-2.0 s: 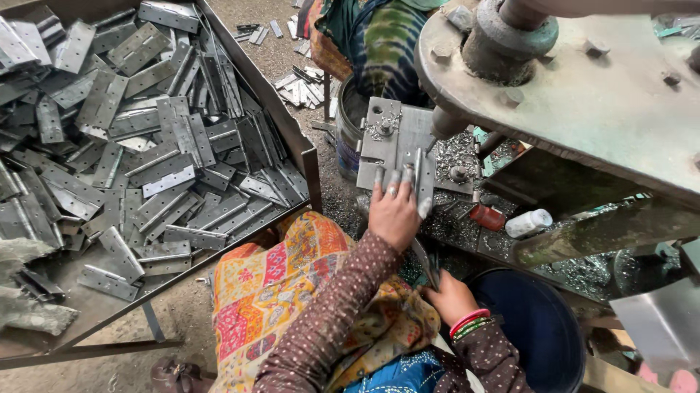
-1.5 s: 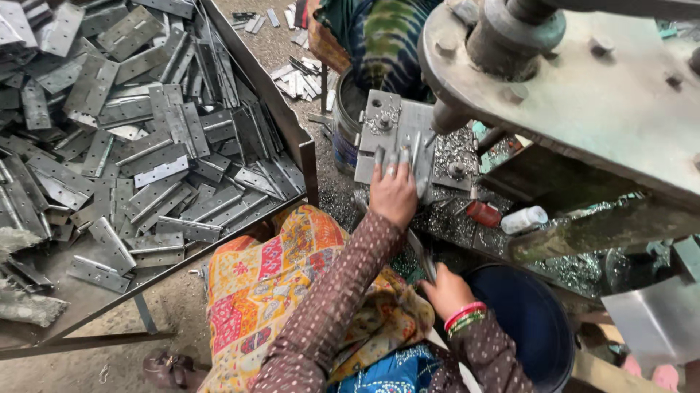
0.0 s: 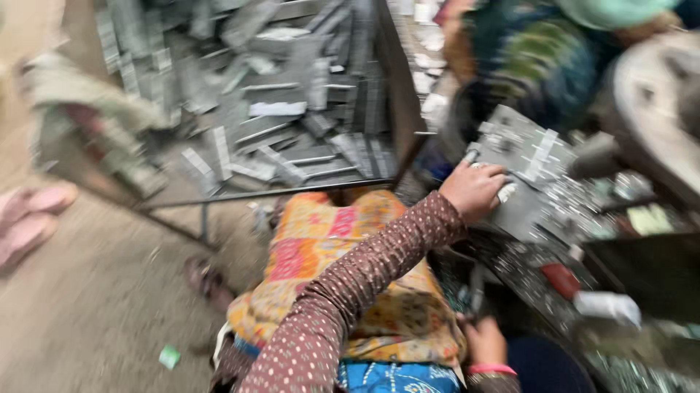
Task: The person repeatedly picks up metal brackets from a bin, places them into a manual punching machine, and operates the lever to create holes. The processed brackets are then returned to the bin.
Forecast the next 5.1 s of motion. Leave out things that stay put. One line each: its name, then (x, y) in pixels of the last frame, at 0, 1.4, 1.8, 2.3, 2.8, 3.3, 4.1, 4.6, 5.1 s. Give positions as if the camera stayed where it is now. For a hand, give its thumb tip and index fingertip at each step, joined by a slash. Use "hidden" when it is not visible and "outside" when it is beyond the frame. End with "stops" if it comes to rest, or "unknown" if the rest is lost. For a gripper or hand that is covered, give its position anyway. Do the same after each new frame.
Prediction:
metal lever handle: (477, 290) (483, 290) (473, 285) (471, 282) (460, 287) (454, 288) (469, 284) stops
steel hinge bracket: (282, 166) (390, 143) (499, 180) (494, 178) (509, 191) (511, 175) (522, 158) (522, 159) (513, 218)
left hand: (493, 186)/(492, 179) (370, 155)/(393, 136) (470, 191)/(490, 179) (486, 202)/(480, 173) (495, 216)/(495, 201) (502, 202)/(497, 187) (502, 188)/(500, 186) (510, 194)/(509, 183) (510, 223)/(512, 216)
right hand: (462, 314)/(474, 316) (468, 311)/(481, 315) (459, 306)/(476, 309) (459, 304)/(477, 308) (449, 305)/(464, 310) (449, 308)/(459, 311) (454, 311)/(470, 313) (455, 307)/(471, 310) (458, 301)/(474, 307)

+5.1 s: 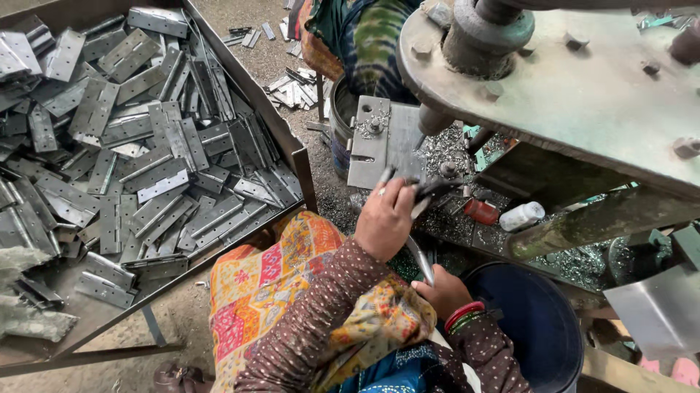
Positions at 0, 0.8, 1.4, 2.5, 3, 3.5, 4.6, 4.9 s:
metal lever handle: (421, 261) (417, 260) (413, 264) (414, 272) (445, 265) (453, 261) (411, 262) (411, 263)
steel hinge bracket: (421, 191) (406, 173) (406, 149) (408, 129) (396, 134) stops
steel hinge bracket: (163, 215) (163, 215) (163, 215) (163, 215) (163, 215) (173, 213) (381, 179) (391, 191)
left hand: (413, 199)/(412, 192) (404, 193)/(397, 182) (409, 172)/(400, 163) (411, 160)/(410, 158) (205, 206)/(192, 195) (206, 226)/(176, 212) (383, 195)/(370, 173) (391, 213)/(378, 195)
right hand: (415, 282)/(431, 280) (415, 286)/(430, 282) (413, 287)/(427, 286) (410, 291)/(422, 286) (434, 290)/(446, 292) (441, 287)/(453, 288) (407, 284)/(426, 281) (405, 286)/(425, 283)

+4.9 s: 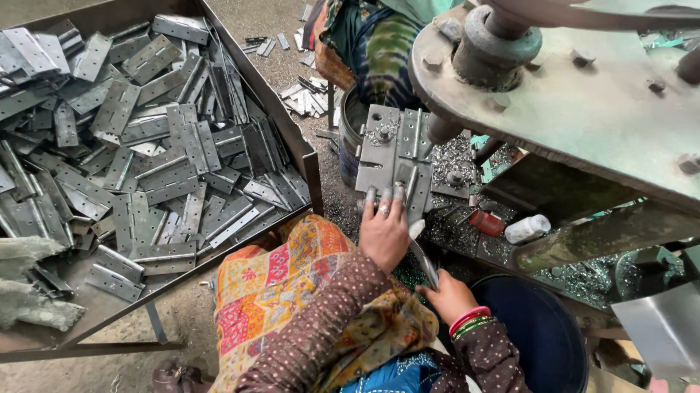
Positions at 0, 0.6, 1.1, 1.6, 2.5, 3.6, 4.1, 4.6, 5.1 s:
metal lever handle: (424, 264) (418, 271) (421, 268) (423, 266) (425, 259) (414, 269) (408, 272) stops
steel hinge bracket: (410, 191) (414, 178) (417, 161) (418, 142) (416, 195) (414, 170) (407, 171) (407, 157) (410, 146)
left hand: (409, 212)/(396, 194) (409, 196)/(405, 181) (409, 182)/(407, 170) (409, 169)/(409, 161) (406, 218)/(408, 207) (409, 190)/(405, 170) (402, 196)/(399, 184) (405, 181)/(401, 171) (411, 169)/(408, 161)
right hand: (418, 286)/(438, 284) (419, 293)/(431, 290) (420, 290)/(433, 283) (421, 290)/(436, 286) (419, 284)/(435, 279) (412, 287)/(426, 287) (406, 288)/(420, 286) stops

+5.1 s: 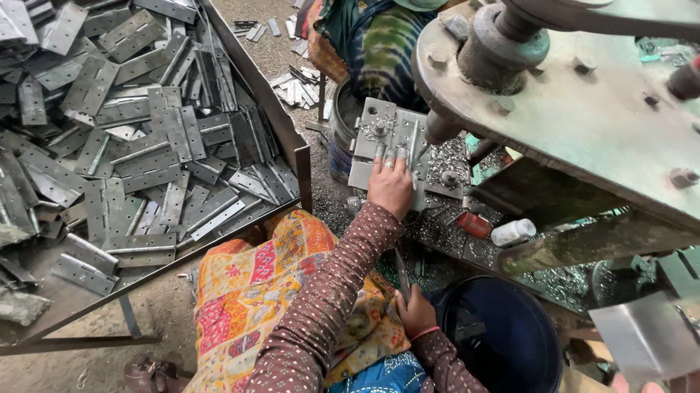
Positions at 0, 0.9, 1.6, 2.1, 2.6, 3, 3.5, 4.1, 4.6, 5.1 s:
metal lever handle: (401, 274) (435, 265) (436, 267) (415, 265) (411, 266) (414, 271) (407, 269) (408, 268) (411, 266) (412, 263)
steel hinge bracket: (410, 146) (411, 129) (411, 129) (411, 129) (411, 129) (411, 129) (411, 129) (411, 129) hidden hidden
steel hinge bracket: (173, 200) (173, 200) (180, 205) (295, 171) (395, 179) (402, 189) (407, 168) (407, 173) (409, 155) (411, 135)
left hand: (409, 169)/(407, 161) (273, 165)/(261, 153) (171, 217)/(168, 201) (284, 172)/(283, 156) (405, 202)/(384, 177) (404, 223)/(393, 197) (402, 196)/(398, 186) (399, 192)/(398, 181) (402, 183)/(401, 175) (403, 173)/(402, 166)
right hand: (399, 291)/(411, 291) (431, 289)/(443, 293) (427, 288)/(442, 289) (409, 284)/(425, 287) (405, 286)/(422, 285) (404, 287)/(422, 287) (401, 289)/(416, 285) (407, 291)/(419, 287) stops

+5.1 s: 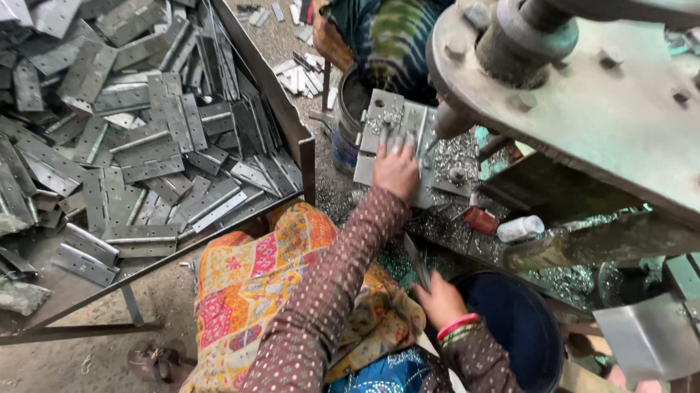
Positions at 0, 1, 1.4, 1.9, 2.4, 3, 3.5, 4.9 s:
metal lever handle: (417, 262) (418, 265) (418, 265) (405, 268) (403, 270) (411, 263) (410, 269) (434, 275)
steel hinge bracket: (419, 133) (427, 200) (404, 180) (413, 168) (411, 151) (416, 131) (417, 136) (413, 132)
steel hinge bracket: (153, 168) (153, 168) (153, 168) (153, 168) (153, 168) (153, 168) (153, 168) (138, 174)
left hand: (409, 171)/(408, 165) (418, 206)/(419, 196) (406, 188)/(389, 165) (407, 196)/(403, 180) (408, 172)/(405, 164) (412, 165)/(408, 160) (410, 167)/(408, 163) (150, 172)/(152, 167)

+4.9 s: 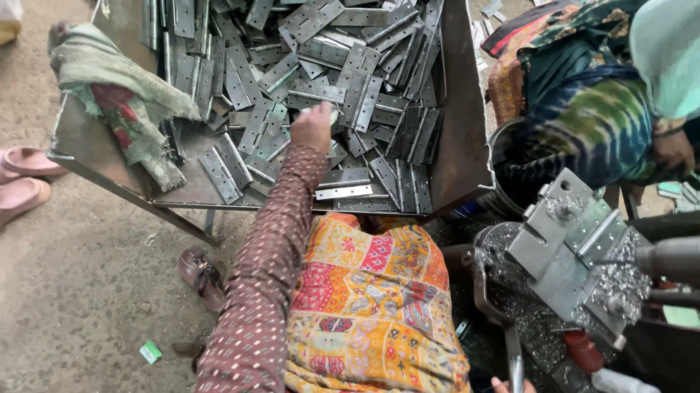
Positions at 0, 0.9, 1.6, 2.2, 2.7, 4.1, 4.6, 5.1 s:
metal lever handle: (514, 356) (508, 340) (490, 333) (495, 327) (493, 323) (504, 335) (501, 332) (483, 325)
steel hinge bracket: (315, 115) (613, 290) (604, 267) (617, 252) (629, 233) (658, 314) (597, 259) (615, 265)
left hand: (325, 118)/(327, 114) (572, 312)/(554, 271) (553, 270)/(558, 255) (553, 261)/(558, 249) (569, 252)/(568, 242) (597, 290)/(596, 284) (559, 277)/(543, 238) (552, 270)/(556, 256)
right hand: (500, 359)/(511, 369) (491, 354)/(508, 363) (476, 357)/(489, 359) (475, 346)/(488, 350) (478, 346)/(492, 348) (485, 351)/(496, 360) (483, 351)/(498, 358) (466, 345)/(478, 347)

